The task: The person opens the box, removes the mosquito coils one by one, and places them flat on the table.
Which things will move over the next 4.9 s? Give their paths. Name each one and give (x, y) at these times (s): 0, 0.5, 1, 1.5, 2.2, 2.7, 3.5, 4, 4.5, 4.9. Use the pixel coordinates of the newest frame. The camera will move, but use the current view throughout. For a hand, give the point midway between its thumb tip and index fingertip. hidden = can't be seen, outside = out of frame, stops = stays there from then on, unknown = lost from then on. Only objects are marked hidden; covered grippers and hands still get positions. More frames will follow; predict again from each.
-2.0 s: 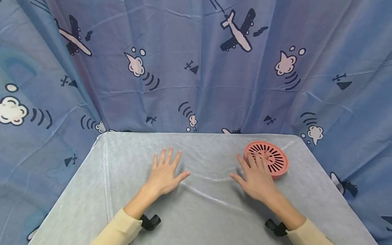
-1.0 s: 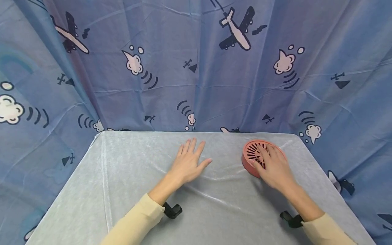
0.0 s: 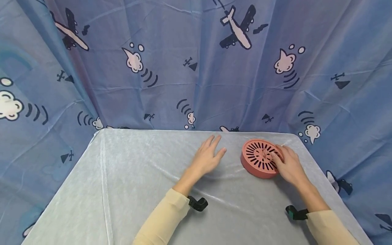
round pink box base: (262, 163) (262, 163) (263, 164) (263, 164) (259, 163) (249, 161) (229, 155) (215, 155) (203, 158) (199, 163)
pink slotted lid: (263, 156) (263, 156) (263, 156) (263, 155) (259, 155) (249, 153) (228, 148) (214, 148) (202, 151) (199, 157)
left hand: (229, 142) (241, 146) (252, 151) (255, 152) (251, 153) (241, 149) (220, 145) (206, 146) (194, 149) (191, 154)
right hand: (280, 148) (280, 151) (279, 152) (279, 152) (275, 151) (266, 150) (248, 145) (236, 146) (223, 149) (219, 154)

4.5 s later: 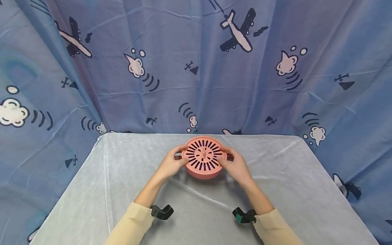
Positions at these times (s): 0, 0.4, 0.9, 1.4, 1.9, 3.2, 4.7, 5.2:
round pink box base: (204, 161) (201, 166) (201, 168) (200, 168) (201, 168) (200, 169) (200, 166) (201, 166)
pink slotted lid: (204, 154) (201, 160) (201, 162) (200, 161) (201, 161) (200, 162) (221, 158) (233, 151)
right hand: (225, 152) (221, 158) (221, 159) (221, 159) (227, 152) (204, 154) (224, 152) (237, 144)

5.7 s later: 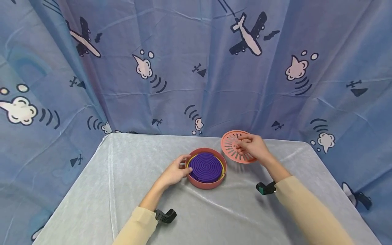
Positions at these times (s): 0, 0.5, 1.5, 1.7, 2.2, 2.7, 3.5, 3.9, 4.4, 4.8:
pink slotted lid: (239, 147) (233, 151) stops
right hand: (244, 140) (238, 143) (242, 146) (242, 146) (231, 147) (217, 153) (209, 154) (209, 158) (210, 158) (213, 154)

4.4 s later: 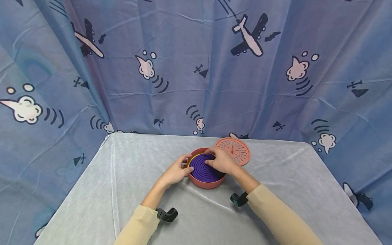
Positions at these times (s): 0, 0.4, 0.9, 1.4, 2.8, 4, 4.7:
purple mosquito coil: (207, 167) (208, 167) (207, 167) (207, 164) (255, 153) (265, 167) (265, 167)
right hand: (211, 157) (214, 153) (213, 154) (215, 151) (264, 140) (276, 157) (275, 153)

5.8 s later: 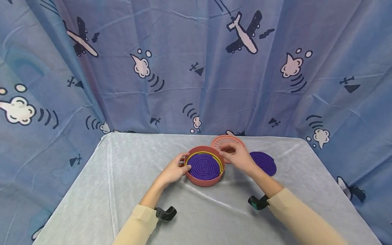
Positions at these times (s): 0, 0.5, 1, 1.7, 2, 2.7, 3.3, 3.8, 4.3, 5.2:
purple mosquito coil: (203, 167) (203, 167) (204, 166) (204, 166) (205, 165) (205, 165) (209, 162) (230, 158) (258, 160) (294, 170)
right hand: (227, 150) (213, 151) (208, 153) (208, 153) (209, 150) (211, 152) (217, 148) (238, 144) (265, 147) (300, 158)

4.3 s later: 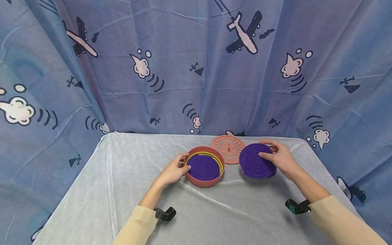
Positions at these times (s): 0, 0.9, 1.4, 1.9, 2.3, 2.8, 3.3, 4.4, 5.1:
purple mosquito coil: (258, 161) (294, 171) (297, 174) (296, 178) stops
right hand: (265, 148) (300, 159) (307, 162) (315, 166) (312, 164) (287, 159) (264, 153) (224, 151) (208, 152)

